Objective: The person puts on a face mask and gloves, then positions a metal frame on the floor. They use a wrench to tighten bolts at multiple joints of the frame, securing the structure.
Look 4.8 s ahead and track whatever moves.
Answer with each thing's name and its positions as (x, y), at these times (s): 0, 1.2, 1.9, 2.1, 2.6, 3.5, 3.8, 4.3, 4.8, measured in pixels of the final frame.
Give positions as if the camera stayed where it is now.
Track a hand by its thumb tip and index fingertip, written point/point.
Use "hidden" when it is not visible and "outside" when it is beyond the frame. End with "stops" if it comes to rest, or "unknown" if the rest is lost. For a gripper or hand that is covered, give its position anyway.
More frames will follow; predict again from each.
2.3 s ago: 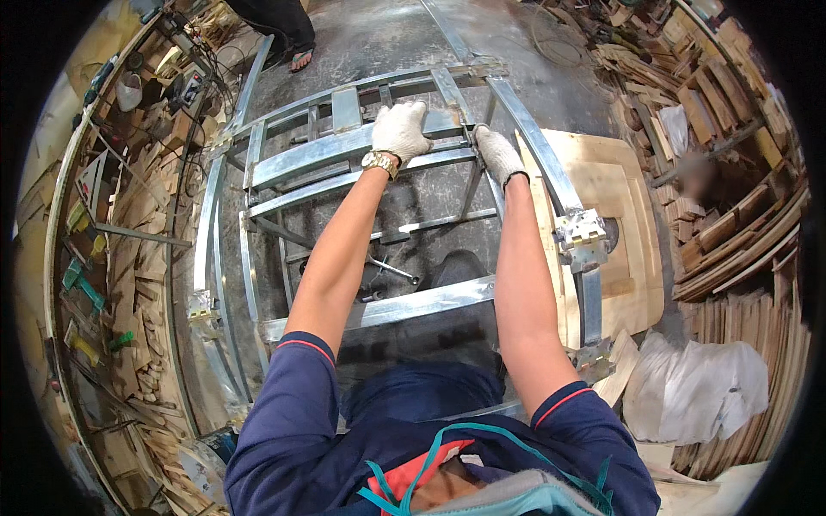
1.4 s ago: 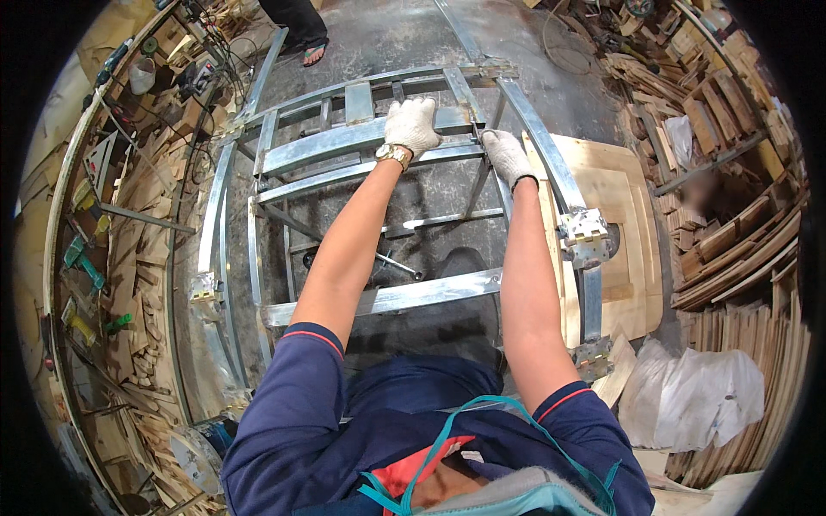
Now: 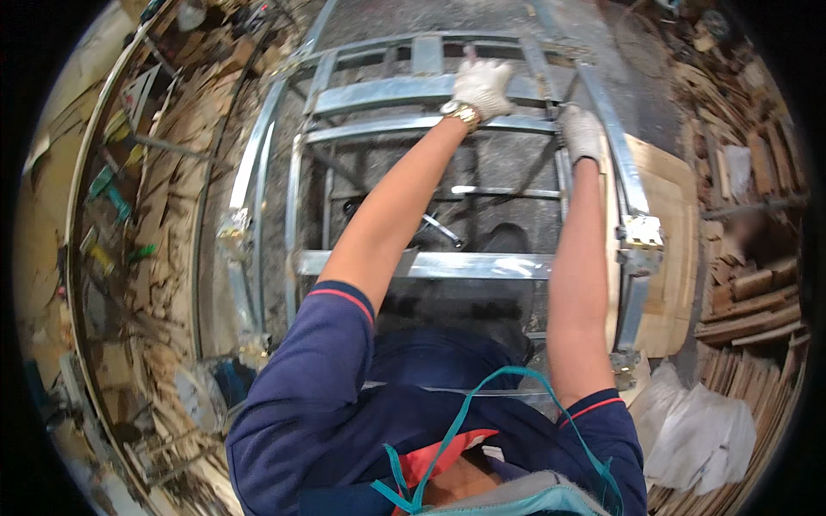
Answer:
left hand: (515, 109)/(502, 76) (374, 221)/(361, 219) (409, 214)/(409, 214) (398, 209)/(393, 207) (406, 211)/(399, 208) (538, 128)/(528, 128) (541, 82)/(538, 73) (541, 86)/(537, 86) (548, 85)/(546, 83)
right hand: (564, 111)/(566, 119) (577, 95)/(581, 109) (577, 93)/(581, 106) (576, 93)/(574, 110) (579, 96)/(577, 112) (569, 86)/(566, 85) (561, 84)/(558, 88) (559, 83)/(556, 84) (555, 87)/(546, 86)

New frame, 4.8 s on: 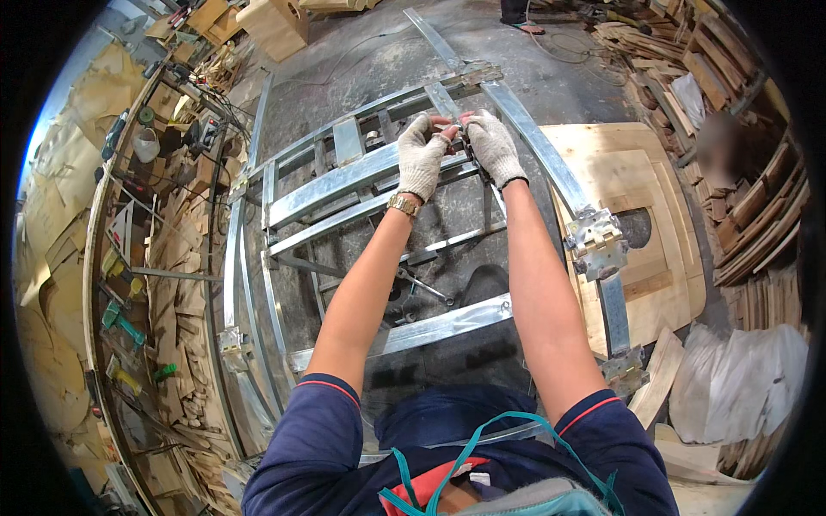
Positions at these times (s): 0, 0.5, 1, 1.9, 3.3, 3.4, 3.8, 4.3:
left hand: (453, 127)/(451, 125) (453, 125)/(459, 125) (425, 113)/(440, 111) (417, 161)/(407, 136) (419, 160)/(409, 135) (417, 163)/(407, 138) stops
right hand: (465, 122)/(460, 124) (460, 115)/(460, 118) (497, 121)/(497, 124) (491, 133)/(503, 144) (485, 138)/(492, 151) (481, 138)/(489, 149) (489, 140)/(497, 149) (488, 135)/(499, 148)

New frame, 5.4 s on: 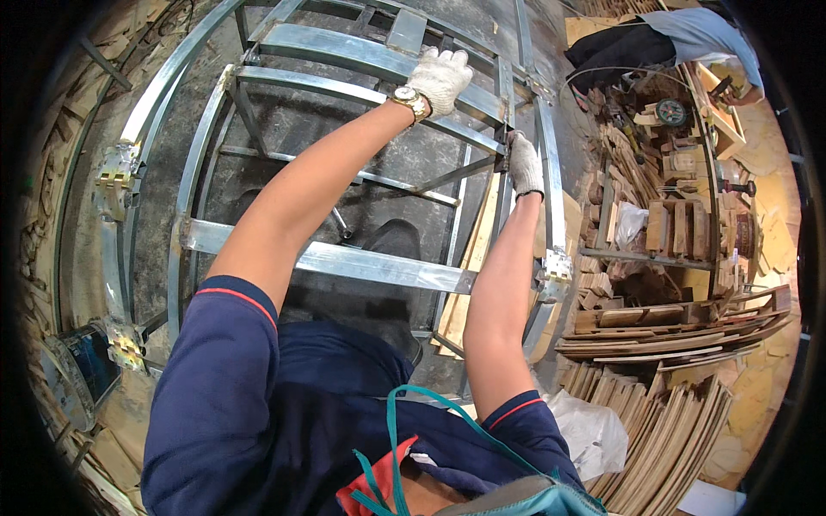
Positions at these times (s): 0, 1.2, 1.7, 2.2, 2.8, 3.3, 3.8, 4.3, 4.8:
left hand: (448, 98)/(458, 78) (491, 87)/(479, 86) (495, 98)/(486, 88) (488, 89)/(474, 88) (489, 88)/(468, 88) (477, 95)/(491, 88) (480, 117)/(470, 113) (479, 118)/(469, 115) (469, 122)/(465, 120)
right hand: (509, 133)/(501, 143) (525, 139)/(511, 150) (525, 141)/(512, 156) (535, 131)/(504, 135) (521, 150)/(513, 158) (505, 133)/(497, 141) (492, 121)/(488, 130) stops

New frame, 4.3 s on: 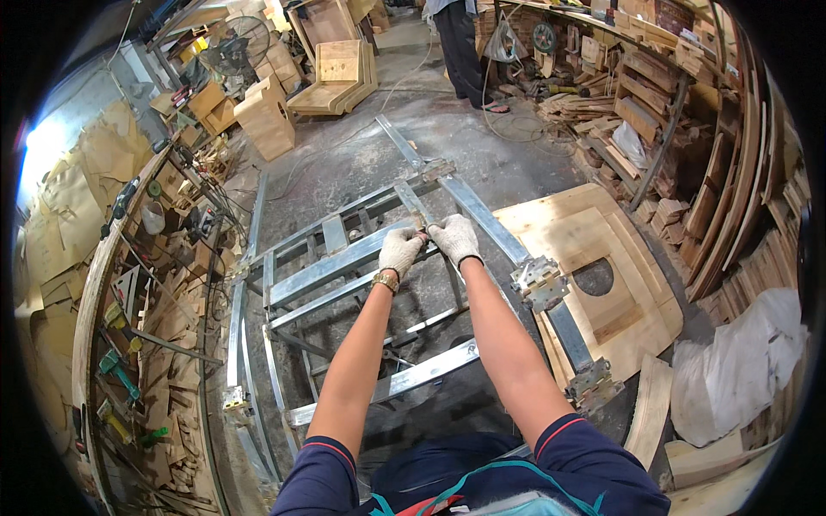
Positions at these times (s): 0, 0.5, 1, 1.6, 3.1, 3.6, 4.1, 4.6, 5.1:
left hand: (423, 235)/(420, 238) (423, 243)/(423, 243) (433, 233)/(428, 240) (420, 260)/(414, 248) (381, 365)/(377, 363) (412, 254)/(409, 255) (422, 237)/(416, 245) stops
right hand: (429, 227)/(439, 230) (431, 230)/(437, 232) (444, 217)/(459, 222) (438, 216)/(453, 219) (458, 197)/(456, 230) (448, 200)/(450, 228) (443, 201)/(445, 228) stops

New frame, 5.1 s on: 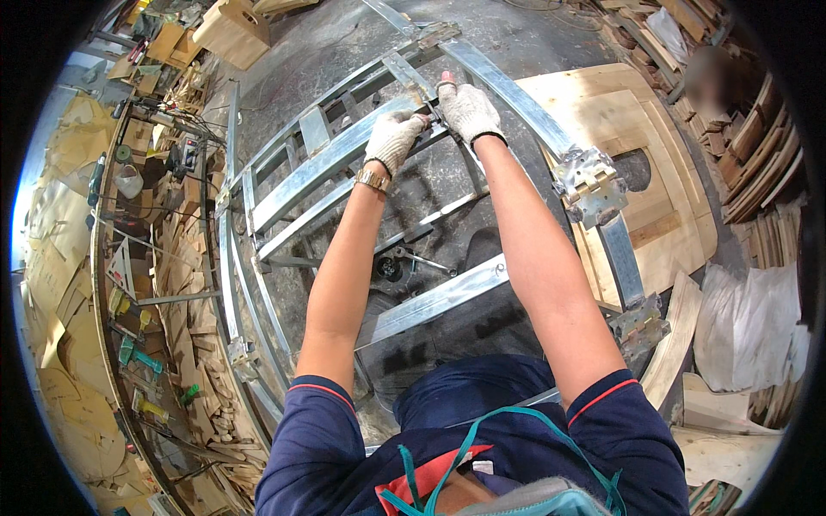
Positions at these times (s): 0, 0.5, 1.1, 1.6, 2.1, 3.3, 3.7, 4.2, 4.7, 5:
silver wrench: (426, 262) (426, 262) (426, 262) (426, 262) (426, 262) (426, 262) (430, 265) (437, 272) (397, 240) (342, 161)
left hand: (424, 118)/(423, 124) (417, 112)/(421, 113) (398, 98)/(417, 118) (415, 99)/(423, 122) (408, 100)/(416, 113) (424, 265)/(425, 263) (421, 265)/(429, 258) (430, 267)/(431, 263) (414, 236)/(409, 229) (406, 157)/(410, 169)
right hand: (443, 72)/(451, 103) (443, 73)/(453, 102) (443, 73)/(454, 100) (444, 72)/(456, 102) (444, 72)/(457, 102) (443, 73)/(466, 104) (445, 71)/(466, 100) (446, 72)/(467, 100) (449, 69)/(460, 99) (461, 60)/(446, 70)

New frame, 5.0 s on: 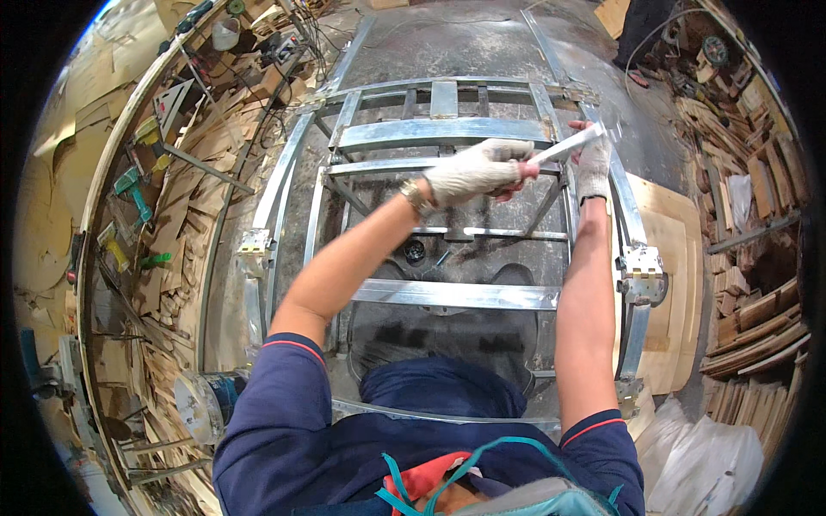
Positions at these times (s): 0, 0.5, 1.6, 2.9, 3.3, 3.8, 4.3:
silver wrench: (558, 150) (562, 142) (565, 114) (561, 104) (563, 113) (582, 152) (561, 105)
left hand: (536, 172)/(527, 182) (540, 176)/(532, 140) (493, 170)/(501, 126) stops
right hand: (588, 126)/(570, 125) (584, 120)/(570, 136) (563, 89)/(572, 114) (560, 85)/(570, 102) (565, 97)/(572, 113) (583, 137)/(580, 147) (557, 84)/(568, 102)

